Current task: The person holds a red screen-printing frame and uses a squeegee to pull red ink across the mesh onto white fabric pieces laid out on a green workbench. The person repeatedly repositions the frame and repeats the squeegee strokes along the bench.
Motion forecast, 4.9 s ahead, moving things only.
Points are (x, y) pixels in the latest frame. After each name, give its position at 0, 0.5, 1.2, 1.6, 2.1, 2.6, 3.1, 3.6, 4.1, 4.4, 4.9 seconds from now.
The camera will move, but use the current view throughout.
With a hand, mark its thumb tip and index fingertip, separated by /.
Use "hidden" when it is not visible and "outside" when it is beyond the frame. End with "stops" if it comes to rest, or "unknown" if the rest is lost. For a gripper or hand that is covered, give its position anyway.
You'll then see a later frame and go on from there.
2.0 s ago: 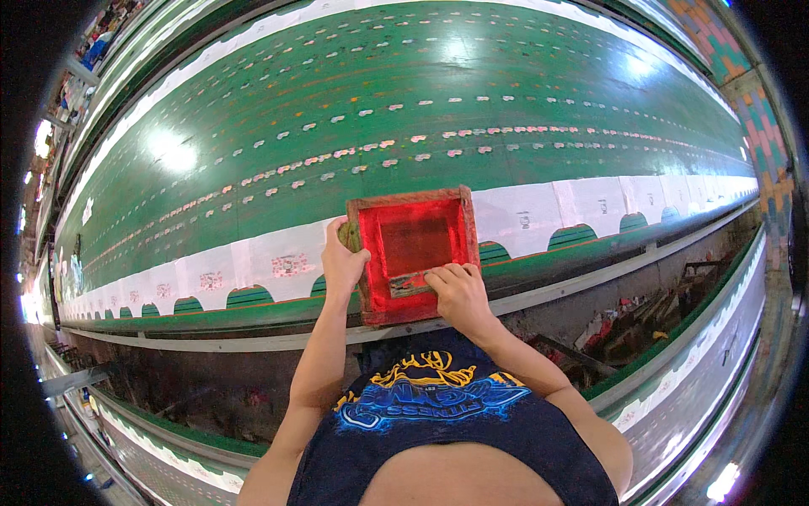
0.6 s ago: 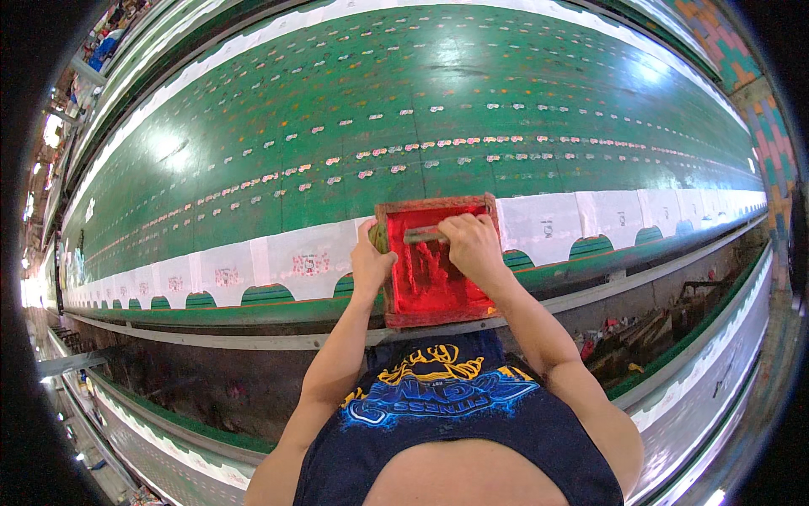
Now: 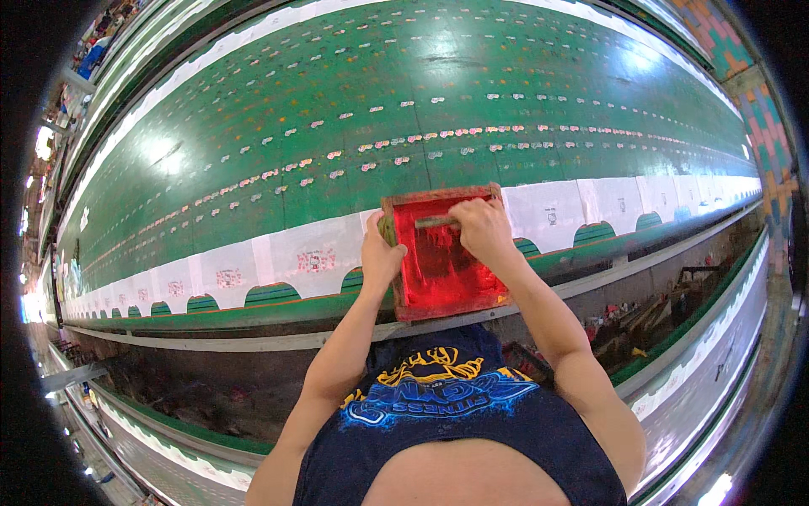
red wooden screen-printing frame: (447, 252) (448, 248) (549, 229) (550, 229) (540, 231) (543, 231) (551, 230) (612, 215) (617, 216) (608, 218) (609, 219)
small wooden squeegee: (442, 220) (453, 274) (556, 251) (558, 251) (551, 207) (554, 228) (559, 254) (617, 232) (627, 233) (629, 236) (619, 200)
left hand: (401, 247)/(380, 213) (399, 246)/(379, 212) (503, 228)/(485, 194) (501, 226)/(483, 192) (502, 227)/(484, 193) (506, 225)/(485, 192) (505, 227)/(486, 195) (574, 212)/(560, 182) (582, 213)/(568, 184) stops
right hand: (462, 226)/(456, 221) (474, 281)/(467, 270) (572, 257)/(566, 249) (572, 257)/(566, 250) (562, 214)/(561, 210) (571, 229)/(564, 225) (574, 259)/(567, 250) (628, 239)/(623, 230) (636, 237)/(632, 231) (637, 241)/(634, 234) (628, 207)/(625, 202)

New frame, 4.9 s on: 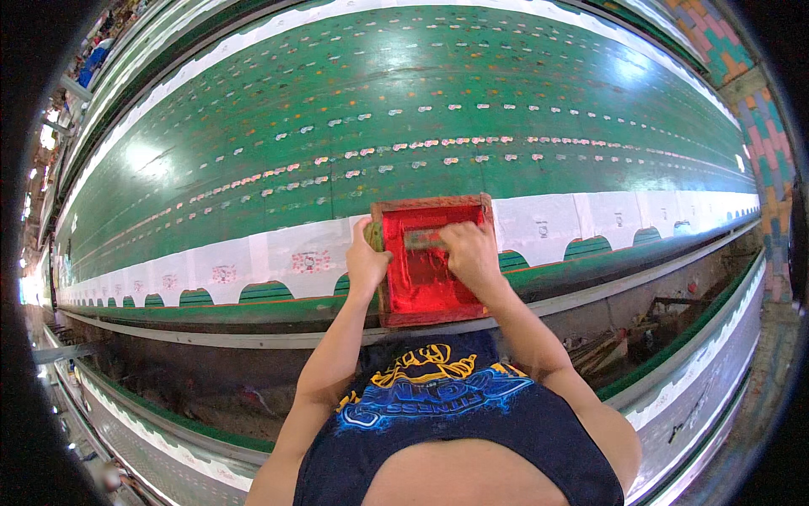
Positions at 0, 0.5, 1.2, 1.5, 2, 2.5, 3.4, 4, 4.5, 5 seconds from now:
red wooden screen-printing frame: (435, 259) (437, 259) (488, 243) (544, 241) (544, 242) (535, 244) (536, 245) (570, 235) (616, 231) (608, 233)
small wooden squeegee: (432, 238) (429, 220) (491, 267) (547, 260) (550, 264) (550, 260) (543, 214) (575, 255) (622, 250) (626, 251)
left hand: (390, 253)/(369, 219) (392, 250)/(372, 215) (436, 241)/(415, 202) (496, 235)/(478, 198) (495, 241)/(478, 205) (498, 241)/(479, 205) (499, 239)/(481, 204) (528, 233)/(510, 196) (582, 228)/(570, 197) (583, 227)/(571, 198)
right hand: (452, 247)/(446, 240) (448, 228)/(441, 223) (509, 277)/(504, 266) (562, 270)/(558, 260) (563, 272)/(559, 261) (564, 261)/(560, 256) (558, 225)/(555, 219) (590, 261)/(585, 253) (632, 256)/(628, 247) (635, 256)/(631, 248)

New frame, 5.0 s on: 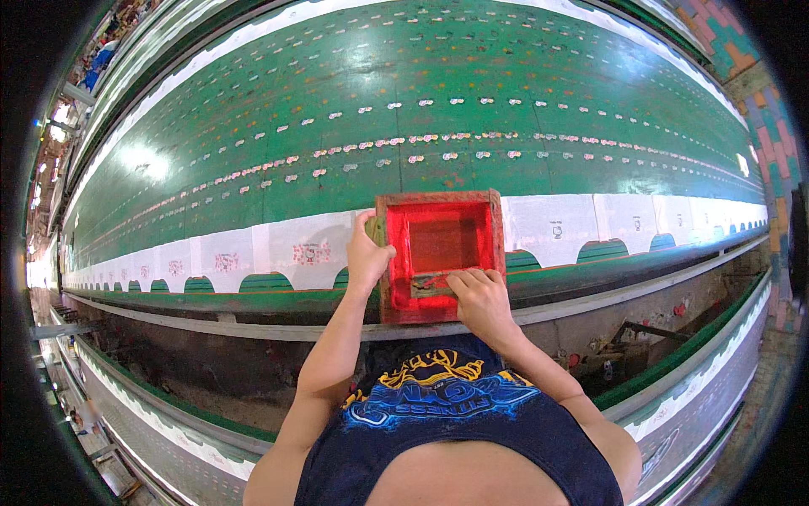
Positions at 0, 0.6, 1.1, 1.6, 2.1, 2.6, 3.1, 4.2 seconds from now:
red wooden screen-printing frame: (440, 256) (439, 256) (441, 257) (443, 254) (550, 240) (554, 243) (545, 244) (557, 244)
small wooden squeegee: (440, 283) (435, 222) (438, 228) (445, 284) (551, 265) (560, 269) (559, 231) (560, 265)
left hand: (391, 248)/(373, 213) (393, 245)/(374, 210) (394, 247)/(376, 210) (394, 247)/(375, 208) (499, 236)/(480, 195) (506, 237)/(490, 199) (504, 235)/(489, 199) (512, 237)/(495, 201)
right hand: (458, 292)/(453, 280) (455, 230)/(450, 224) (459, 235)/(453, 229) (468, 295)/(458, 280) (569, 274)/(561, 261) (574, 278)/(570, 265) (574, 236)/(571, 232) (577, 274)/(572, 264)

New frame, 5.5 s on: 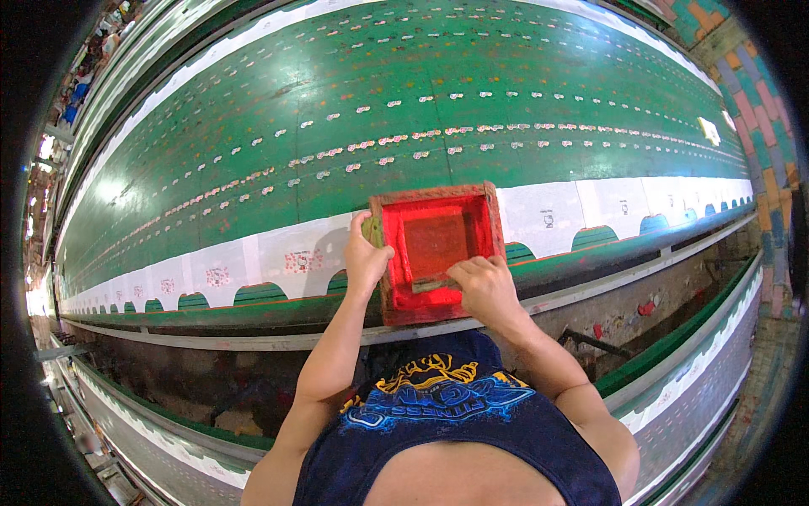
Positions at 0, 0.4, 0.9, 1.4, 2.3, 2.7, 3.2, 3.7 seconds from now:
red wooden screen-printing frame: (439, 253) (437, 253) (438, 253) (467, 242) (547, 238) (545, 233) stops
small wooden squeegee: (440, 283) (435, 251) (432, 226) (472, 272) (558, 263) (555, 257) (554, 248) (551, 201)
left hand: (388, 248)/(368, 214) (389, 247)/(369, 212) (392, 248)/(372, 212) (416, 241)/(394, 203) (497, 234)/(478, 200) (497, 228)/(477, 194) (503, 224)/(482, 191) (504, 211)/(483, 189)
right hand: (459, 280)/(455, 275) (454, 254)/(449, 246) (455, 233)/(448, 227) (494, 279)/(488, 268) (571, 268)/(567, 259) (569, 263)/(562, 252) (568, 250)/(564, 244) (562, 199)/(560, 196)

